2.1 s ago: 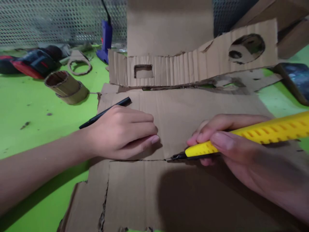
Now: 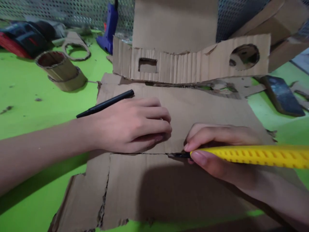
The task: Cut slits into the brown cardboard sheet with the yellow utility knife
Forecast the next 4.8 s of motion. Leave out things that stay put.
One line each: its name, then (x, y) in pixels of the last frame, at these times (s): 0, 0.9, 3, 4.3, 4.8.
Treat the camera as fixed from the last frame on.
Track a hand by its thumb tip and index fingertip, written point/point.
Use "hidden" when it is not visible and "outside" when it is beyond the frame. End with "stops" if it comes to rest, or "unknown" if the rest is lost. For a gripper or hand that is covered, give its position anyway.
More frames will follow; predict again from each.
yellow utility knife: (246, 155) (238, 155) outside hidden outside
black pen: (106, 104) (106, 104) (93, 82) (90, 94) (93, 92)
creased cardboard strip with square and round holes: (191, 67) (191, 67) (217, 53) hidden hidden
left hand: (163, 136)/(167, 137) (162, 133)/(165, 137) (85, 88)/(95, 86) (94, 91)/(96, 90) (102, 93)/(100, 91)
right hand: (185, 154)/(190, 159) (185, 154)/(190, 161) (293, 56)/(277, 51) unknown

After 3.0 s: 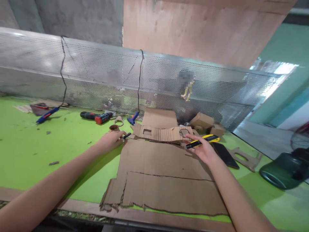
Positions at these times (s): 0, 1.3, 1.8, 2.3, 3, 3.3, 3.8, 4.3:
yellow utility knife: (204, 140) hidden (240, 142) (233, 162) (222, 163) (217, 164) (217, 160) (221, 157)
black pen: (125, 137) (121, 141) (122, 140) stops
creased cardboard strip with square and round holes: (164, 134) (192, 139) stops
smartphone: (225, 156) (225, 156) (225, 156) (223, 153) (216, 154) (212, 155) (209, 154) (205, 158)
left hand: (123, 139)/(125, 138) (124, 140)/(123, 140) (127, 141)/(124, 140) stops

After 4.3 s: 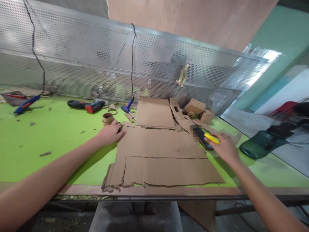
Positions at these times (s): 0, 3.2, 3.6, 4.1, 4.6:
yellow utility knife: (211, 138) (150, 145) (154, 145) (146, 150) (149, 155)
large brown cardboard sheet with marked line: (162, 156) (145, 117) stops
left hand: (126, 130)/(121, 129) (110, 107)/(104, 104) (129, 123)/(123, 113) (127, 122)/(123, 113) (127, 122)/(120, 112)
right hand: (206, 138)/(209, 137) (142, 142)/(138, 132) (145, 139)/(142, 135) (138, 147)/(134, 142) (141, 151)/(138, 151)

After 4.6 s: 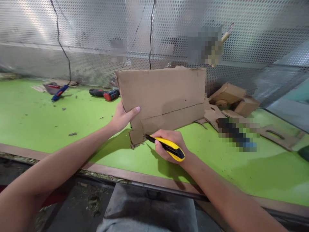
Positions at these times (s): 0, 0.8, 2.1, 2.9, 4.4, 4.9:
yellow utility knife: (167, 146) (162, 138) (166, 139) (163, 140) (187, 121) (190, 118)
left hand: (142, 108)/(135, 98) (141, 109)/(135, 95) (142, 108)/(136, 97) (142, 108)/(137, 97) (148, 109)/(144, 104) (147, 118)/(143, 108)
right hand: (156, 140)/(153, 140) (153, 135)/(149, 129) (154, 134)/(152, 130) (152, 136)/(150, 136) (188, 111)/(179, 114) (188, 107)/(184, 113)

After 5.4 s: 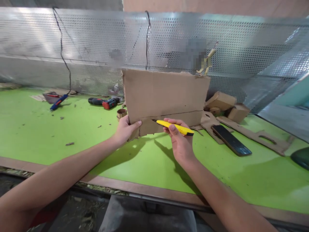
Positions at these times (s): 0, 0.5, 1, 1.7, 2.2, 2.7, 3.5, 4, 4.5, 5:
yellow utility knife: (175, 128) (170, 129) (167, 127) (182, 121) (179, 125) (183, 124) (188, 127) (175, 131) (167, 137) (171, 140)
large brown cardboard sheet with marked line: (164, 102) (162, 104) (161, 105) (162, 104) (161, 105) (163, 103) (184, 112) (179, 113) (180, 113) (181, 114)
left hand: (144, 121)/(141, 116) (142, 123)/(140, 115) (143, 123)/(140, 116) (143, 124)/(138, 112) (143, 123)/(139, 113) (145, 122)/(143, 116) (136, 112)/(139, 117) (140, 115)/(141, 118) (138, 114)/(136, 124) (137, 116)/(139, 122)
right hand: (168, 125)/(169, 123) (166, 125)/(166, 124) (163, 126)/(164, 123) (174, 118)/(176, 118) (172, 120)/(175, 120) (183, 118)/(183, 121) (195, 118)/(187, 125) (187, 123)/(171, 126) (157, 143)/(158, 136) (164, 149)/(160, 134)

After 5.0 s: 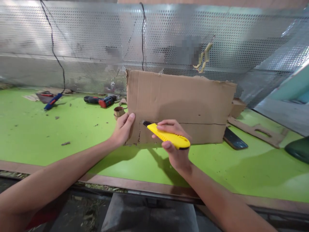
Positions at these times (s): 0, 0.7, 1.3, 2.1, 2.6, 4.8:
yellow utility knife: (168, 135) (167, 130) (181, 124) (172, 125) (166, 127) (192, 125)
large brown cardboard sheet with marked line: (179, 110) (179, 108) (175, 110) (177, 116) (179, 114) (165, 120)
smartphone: (234, 139) (234, 139) (234, 139) (234, 139) (234, 139) (220, 126)
left hand: (134, 113)/(136, 119) (134, 113)/(135, 120) (134, 110)/(133, 118) (138, 115)/(138, 114) (137, 116)/(136, 115) (137, 122)/(132, 116)
right hand: (162, 144)/(157, 130) (158, 129)/(158, 126) (175, 116)/(175, 121) (173, 117)/(167, 121) (162, 123)/(161, 124) (210, 129)/(221, 130)

